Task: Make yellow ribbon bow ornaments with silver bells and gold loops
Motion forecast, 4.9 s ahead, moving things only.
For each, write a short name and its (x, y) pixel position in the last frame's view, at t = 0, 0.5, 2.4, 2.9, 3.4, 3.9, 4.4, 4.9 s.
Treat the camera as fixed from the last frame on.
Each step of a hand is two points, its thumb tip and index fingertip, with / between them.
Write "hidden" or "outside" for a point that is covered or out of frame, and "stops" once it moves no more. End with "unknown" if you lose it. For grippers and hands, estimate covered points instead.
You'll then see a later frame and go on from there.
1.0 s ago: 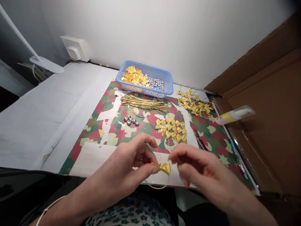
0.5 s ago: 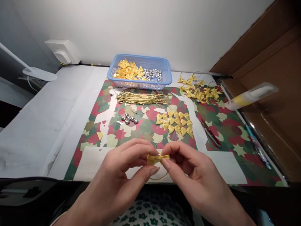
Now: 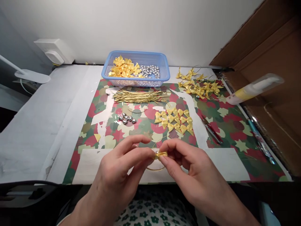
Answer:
yellow ribbon bow with silver bell and gold loop: (158, 156) (158, 152) (151, 160) (154, 162) (158, 162) (161, 168) (159, 169) (163, 174)
left hand: (145, 155)/(157, 155) (146, 152)/(155, 156) (142, 159)/(147, 166) (143, 160)/(150, 169) (144, 164)/(156, 170) (148, 169)/(161, 175) (148, 169)/(159, 177) (149, 172)/(164, 179)

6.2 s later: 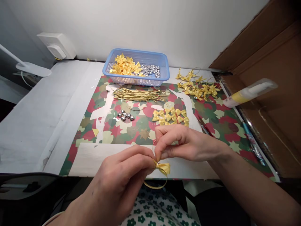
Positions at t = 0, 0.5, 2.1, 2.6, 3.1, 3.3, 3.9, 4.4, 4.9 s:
yellow ribbon bow with silver bell and gold loop: (161, 169) (156, 156) (131, 125) (143, 141) (148, 148) (149, 148) (148, 149) (149, 147) (150, 147)
needle with yellow thread: (158, 162) hidden hidden (159, 160) (158, 155) (157, 153) (155, 147) (154, 151) (154, 150)
left hand: (145, 165)/(160, 175) (147, 155)/(157, 165) (127, 129)/(131, 131) (134, 142)/(140, 148) (136, 150)/(148, 153) (135, 153)/(149, 156) (131, 165)/(149, 154) (132, 164)/(151, 153) (136, 162)/(154, 153)
right hand: (157, 155)/(155, 163) (160, 152)/(152, 138) unknown

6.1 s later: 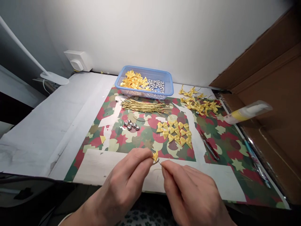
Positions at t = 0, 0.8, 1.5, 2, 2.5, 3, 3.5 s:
left hand: (146, 166)/(157, 164) (145, 169)/(159, 167) (144, 169)/(159, 166) (145, 172)/(158, 167) (147, 163)/(158, 169) (146, 157)/(151, 165) (147, 159)/(150, 164)
right hand: (165, 170)/(159, 166) (165, 168)/(161, 163) (165, 165)/(160, 165) (165, 166)/(159, 166) (162, 159)/(160, 154) (170, 164)/(164, 160) (158, 158)/(154, 164)

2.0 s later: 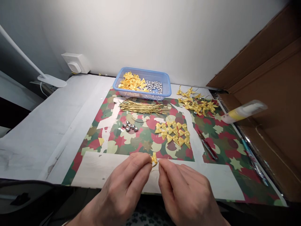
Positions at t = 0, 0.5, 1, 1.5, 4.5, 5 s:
left hand: (143, 173)/(157, 168) (145, 164)/(156, 170) (145, 158)/(149, 166) (145, 160)/(149, 165) (155, 160)/(159, 164) (151, 156)/(153, 156)
right hand: (163, 167)/(158, 167) (160, 160)/(158, 155) (168, 164)/(162, 161) (156, 159)/(153, 166) unknown

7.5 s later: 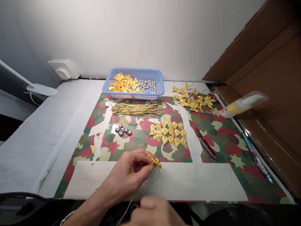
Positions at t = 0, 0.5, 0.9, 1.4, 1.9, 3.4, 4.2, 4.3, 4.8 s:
yellow ribbon bow with silver bell and gold loop: (155, 163) (149, 158) (148, 159) (147, 162) (148, 163) (144, 158) (147, 157) (146, 158) (150, 162)
needle with yellow thread: (127, 210) hidden hidden hidden hidden (174, 147) hidden hidden hidden
left hand: (155, 163)/(157, 172) (149, 161)/(152, 170) (148, 160)/(149, 168) (148, 155)/(145, 165) (151, 157)/(147, 168) (142, 153)/(137, 168) (145, 157)/(144, 169) (142, 155)/(142, 168) (145, 156)/(144, 166)
right hand: outside (158, 161)/(151, 163) (156, 159)/(151, 166) (161, 162)/(150, 163) (161, 163)/(150, 160) (195, 130)/(197, 132) (155, 159)/(152, 167) (155, 161)/(150, 167) (158, 161)/(154, 169)

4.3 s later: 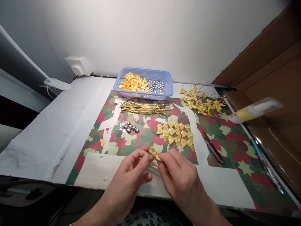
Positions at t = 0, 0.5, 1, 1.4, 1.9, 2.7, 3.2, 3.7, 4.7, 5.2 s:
yellow ribbon bow with silver bell and gold loop: (154, 154) (158, 158) (160, 171) (162, 175) (158, 160) (154, 162) (151, 161) (152, 164) (151, 164) (154, 165)
needle with yellow thread: hidden hidden (160, 157) (154, 155) hidden hidden hidden hidden (155, 155) (189, 147)
left hand: (151, 152)/(150, 164) (153, 153)/(152, 162) (155, 153)/(151, 163) (153, 152)/(147, 165) (151, 153)/(148, 170) (147, 153)/(149, 167) (144, 150)/(142, 164) (147, 154)/(147, 168) (149, 155)/(149, 167) (143, 155)/(147, 163)
right hand: (162, 158)/(157, 164) (165, 159)/(161, 166) (162, 166)/(168, 178) (163, 168)/(169, 181) (164, 159)/(168, 175) (163, 159)/(171, 182) (159, 169)/(164, 184) (153, 166)/(153, 167) (159, 152)/(158, 158) (207, 143)/(200, 141)

